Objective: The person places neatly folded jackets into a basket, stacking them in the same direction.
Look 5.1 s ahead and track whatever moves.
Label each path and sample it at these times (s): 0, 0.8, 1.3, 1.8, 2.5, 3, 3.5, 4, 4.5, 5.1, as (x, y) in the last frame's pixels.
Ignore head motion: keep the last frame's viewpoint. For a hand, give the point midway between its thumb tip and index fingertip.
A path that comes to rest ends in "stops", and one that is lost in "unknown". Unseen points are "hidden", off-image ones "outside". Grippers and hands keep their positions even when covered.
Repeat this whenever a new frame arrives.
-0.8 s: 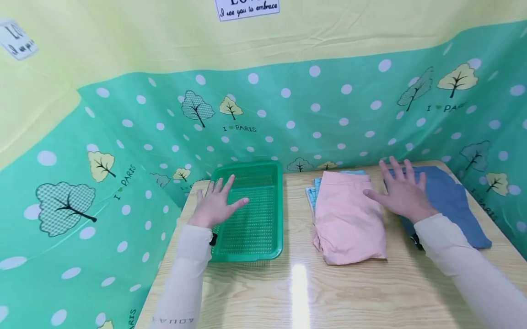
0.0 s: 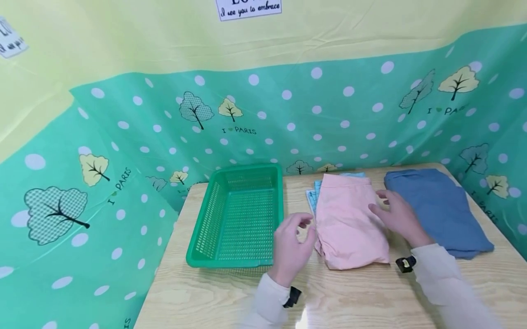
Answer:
folded pink jacket stacked with light blue garment: (351, 222) (351, 222) (350, 221) (351, 222) (349, 222) (350, 224) (350, 226) (349, 227) (347, 224) (342, 216)
left hand: (311, 223) (319, 222) (319, 220) (321, 219) (323, 217) (320, 216) (320, 215) (320, 214) (317, 209) (309, 199)
right hand: (372, 198) (379, 210) (374, 214) (368, 214) (365, 216) (366, 216) (366, 217) (365, 217) (366, 209) (359, 197)

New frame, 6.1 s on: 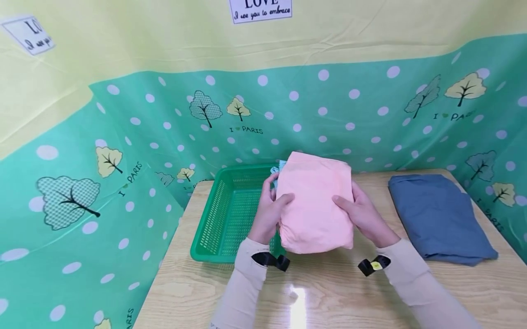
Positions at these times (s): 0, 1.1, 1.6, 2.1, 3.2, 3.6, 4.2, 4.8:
folded pink jacket stacked with light blue garment: (315, 202) (271, 192) (255, 197) (247, 201) (243, 206) (244, 208) (243, 211) (244, 215)
left hand: (283, 183) (238, 176) (223, 181) (215, 184) (217, 190) (219, 191) (221, 194) (223, 200)
right hand: (333, 184) (291, 178) (274, 183) (261, 186) (257, 190) (256, 194) (258, 198) (259, 201)

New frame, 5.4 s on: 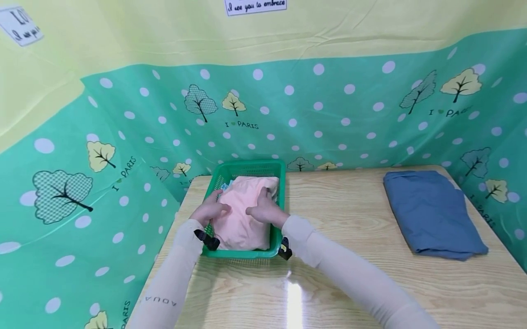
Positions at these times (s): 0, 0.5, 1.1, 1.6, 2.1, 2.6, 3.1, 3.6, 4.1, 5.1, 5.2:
folded dark blue jacket: (433, 213) (433, 213) (433, 213) (433, 213) (433, 213) (433, 213) (433, 213) (433, 213) (427, 213) (415, 213) (413, 214)
left hand: (222, 199) (229, 196) (254, 199) (265, 204) (266, 196) (279, 179) (317, 197) (369, 217) (386, 219) (384, 212) (385, 211)
right hand: (253, 198) (255, 197) (255, 198) (277, 195) (334, 194) (384, 193) (420, 198) (448, 195) (455, 201) unknown

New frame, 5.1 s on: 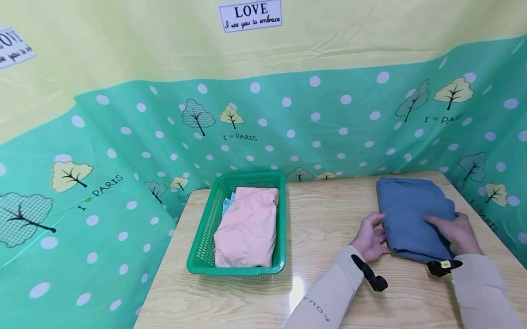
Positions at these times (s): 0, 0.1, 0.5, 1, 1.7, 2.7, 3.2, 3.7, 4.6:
folded dark blue jacket: (417, 219) (415, 221) (412, 221) (407, 223) (405, 226) (383, 215) (371, 210) (357, 205) (341, 199)
left hand: (386, 219) (387, 219) (389, 221) (389, 223) (385, 227) (359, 211) (347, 206) (333, 203) (315, 199)

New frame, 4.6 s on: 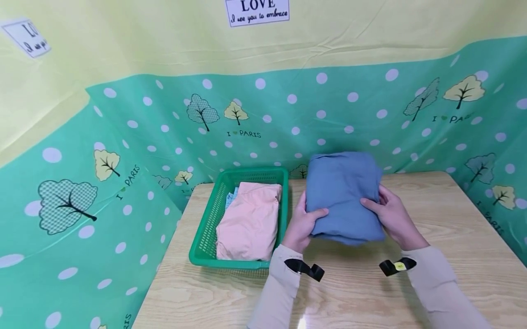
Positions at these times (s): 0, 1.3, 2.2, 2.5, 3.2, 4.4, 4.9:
folded dark blue jacket: (344, 197) (305, 195) (283, 197) (274, 198) (260, 202) (252, 215) (250, 217)
left hand: (318, 196) (280, 193) (259, 194) (248, 197) (236, 203) (221, 219) (227, 215)
right hand: (363, 188) (323, 188) (300, 190) (290, 194) (276, 198) (279, 195) (267, 203)

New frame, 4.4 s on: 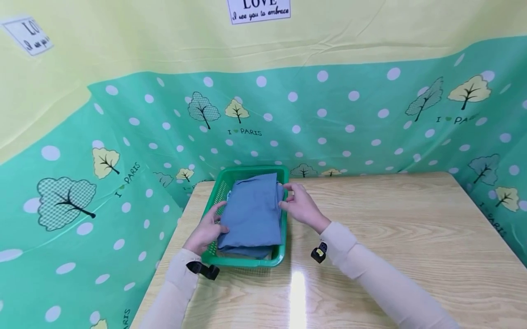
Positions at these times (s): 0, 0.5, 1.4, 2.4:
left hand: (221, 216) (227, 213) (250, 208) unknown
right hand: (278, 194) (267, 202) (261, 207) unknown

